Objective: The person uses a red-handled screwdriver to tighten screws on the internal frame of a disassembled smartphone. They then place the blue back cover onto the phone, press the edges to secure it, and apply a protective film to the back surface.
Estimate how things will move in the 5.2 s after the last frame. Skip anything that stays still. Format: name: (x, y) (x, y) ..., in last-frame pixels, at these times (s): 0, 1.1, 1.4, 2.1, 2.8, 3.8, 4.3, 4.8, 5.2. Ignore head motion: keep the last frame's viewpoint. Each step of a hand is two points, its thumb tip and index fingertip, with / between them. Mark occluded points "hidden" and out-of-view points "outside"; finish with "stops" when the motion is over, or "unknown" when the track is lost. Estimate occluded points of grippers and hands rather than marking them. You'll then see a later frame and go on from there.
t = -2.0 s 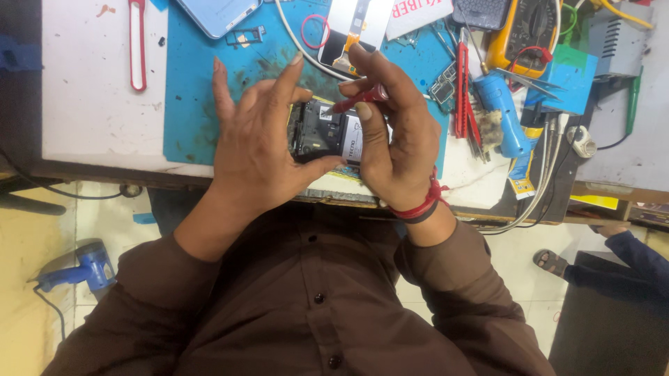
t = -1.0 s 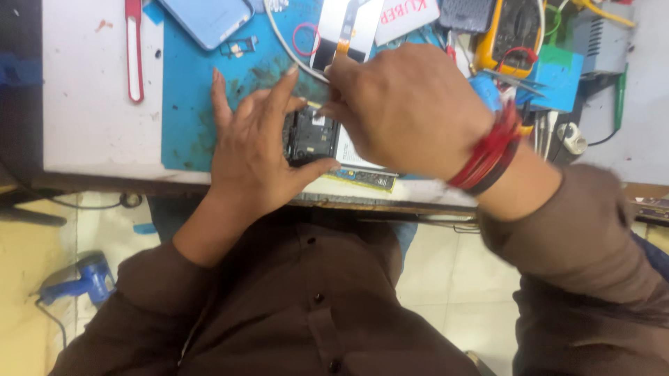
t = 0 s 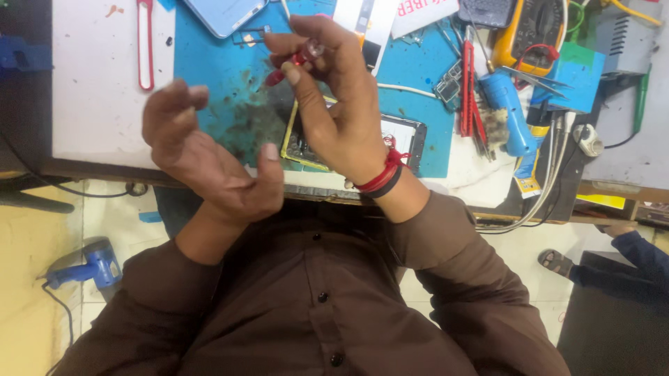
red precision screwdriver: (291, 67) (363, 95) (353, 111) (354, 101) hidden hidden hidden (378, 27) (379, 99)
opened black smartphone: (378, 138) (378, 138) (378, 138) (357, 135) (346, 137) (338, 141) (362, 141) stops
left hand: (257, 139)/(176, 108) (307, 128)/(300, 120) (304, 130)/(299, 123) (340, 156)/(303, 70) (348, 169)/(302, 56) (344, 171)/(299, 61) (348, 170)/(301, 60) (317, 132)/(295, 93) (316, 130)/(308, 117)
right hand: (294, 68)/(305, 31) (375, 93)/(403, 54) (359, 116)/(391, 82) (350, 105)/(364, 61) (331, 92)/(347, 76) (340, 89)/(352, 72) outside (378, 33)/(402, 1) (385, 105)/(411, 67)

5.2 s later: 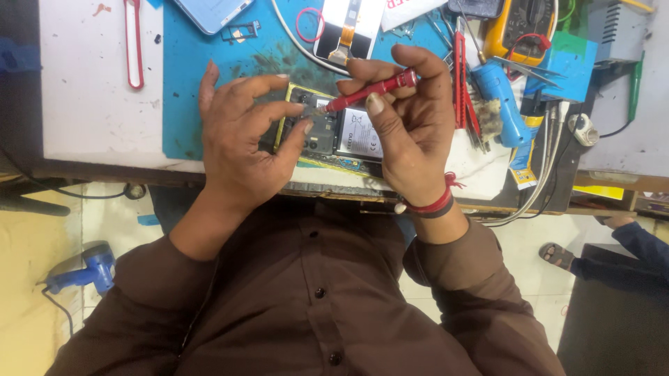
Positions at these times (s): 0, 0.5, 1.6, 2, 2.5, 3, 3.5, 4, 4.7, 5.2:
red precision screwdriver: (366, 93) (363, 101) (346, 115) (346, 131) (341, 136) (366, 113) (455, 112) (457, 162) (464, 151) (466, 131)
left hand: (306, 127)/(297, 115) (306, 128)/(299, 124) (305, 131)/(300, 127) (344, 168)/(299, 70) (345, 166)/(295, 66) (341, 167)/(293, 64) (339, 169)/(297, 63) (324, 169)/(291, 80) stops
right hand: (372, 99)/(396, 60) (364, 99)/(388, 59) (334, 121)/(350, 81) (351, 134)/(357, 98) (343, 140)/(344, 110) (366, 122)/(385, 88) (457, 117)/(497, 89) (463, 171)/(499, 147) (468, 158)/(509, 139) (470, 138)/(514, 117)

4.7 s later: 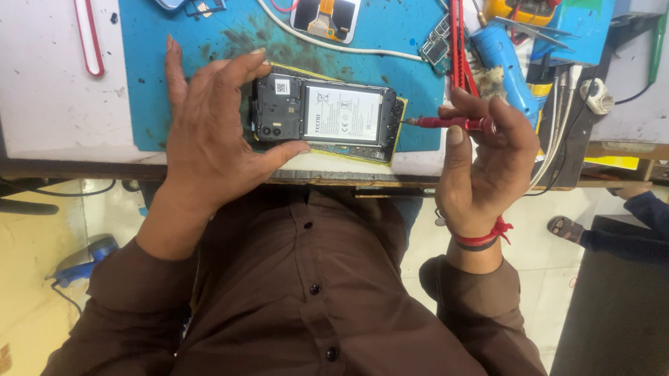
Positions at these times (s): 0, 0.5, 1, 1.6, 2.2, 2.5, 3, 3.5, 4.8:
red precision screwdriver: (447, 123) (449, 101) (355, 78) (330, 61) (303, 53) (294, 50) (287, 47) (282, 38) (285, 101)
opened black smartphone: (326, 112) (326, 112) (321, 108) (309, 102) (308, 105) (307, 105) (304, 105) (308, 107) (310, 108)
left hand: (306, 148)/(257, 56) (309, 151)/(260, 55) (314, 153)/(236, 31) (313, 154)/(233, 30) stops
right hand: (453, 131)/(495, 107) (454, 108)/(500, 82) (362, 87)/(391, 49) (340, 72)/(365, 30) (312, 62)/(328, 15) (303, 56)/(310, 10) (290, 51)/(290, 7) (269, 42)/(275, 3) (280, 110)/(283, 73)

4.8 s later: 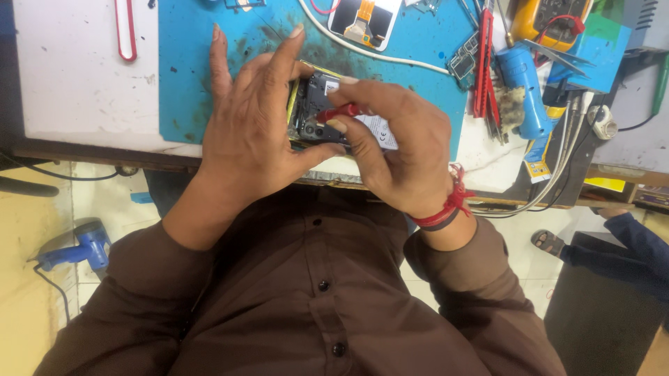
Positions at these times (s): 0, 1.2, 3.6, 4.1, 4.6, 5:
red precision screwdriver: (341, 112) hidden (426, 129) stops
opened black smartphone: (358, 118) (303, 110) (364, 115) stops
left hand: (345, 156)/(289, 35) (336, 145)/(291, 36) unknown
right hand: (332, 119)/(346, 85) (337, 118)/(317, 79) (400, 122)/(414, 123) stops

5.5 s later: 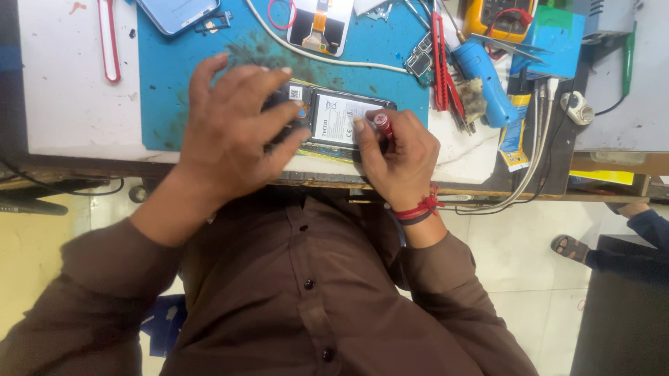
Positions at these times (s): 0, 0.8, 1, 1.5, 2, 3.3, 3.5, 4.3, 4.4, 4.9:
red precision screwdriver: (384, 126) (337, 78) (332, 81) (340, 72) (351, 80) (423, 84) (419, 82) (407, 77) (404, 75) (387, 63)
blue phone back cover: (178, 8) (178, 8) (178, 8) (178, 8) (178, 8) outside outside (262, 30) (294, 50) (290, 130)
left hand: (305, 133)/(296, 106) (305, 144)/(299, 119) (306, 142)/(298, 118) (307, 143)/(298, 117) (316, 149)/(302, 107) (160, 58)/(157, 40) (154, 53)/(156, 43) (286, 134)/(273, 129) (301, 156)/(291, 148) (299, 115)/(310, 77)
right hand: (362, 120)/(373, 118) (304, 96)/(330, 82) (303, 96)/(331, 81) (323, 77)/(334, 82) (328, 84)/(334, 85) (417, 83)/(428, 59) (412, 82)/(423, 60) (389, 87)/(401, 64) (365, 93)/(380, 58) (332, 136)/(349, 100)

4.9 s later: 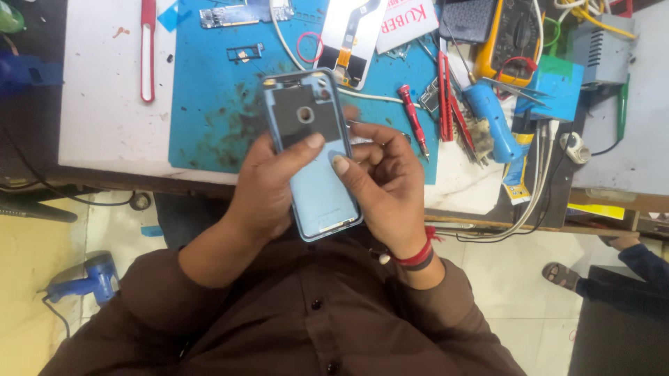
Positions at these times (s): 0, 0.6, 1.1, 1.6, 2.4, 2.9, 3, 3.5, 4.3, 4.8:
blue phone back cover: (313, 155) (325, 173) (328, 169) (308, 157) (318, 168) (321, 169) (322, 171) (332, 175) (200, 115) (216, 126)
left hand: (316, 137)/(327, 102) (325, 156)/(343, 149) (329, 155)/(352, 143) (307, 142)/(329, 126) (320, 154)/(340, 137) (324, 159)/(339, 151) (326, 160)/(339, 153) (332, 164)/(351, 148) (203, 109)/(213, 81) (215, 117)/(222, 87)
right hand: (343, 157)/(361, 124) (355, 127)/(365, 124) (414, 123)/(429, 118) (474, 99)/(489, 91) (420, 84)/(442, 65) (346, 130)/(347, 105) (349, 127)/(349, 111) (387, 128)/(410, 128) (440, 91)/(459, 96) (458, 88)/(462, 88)

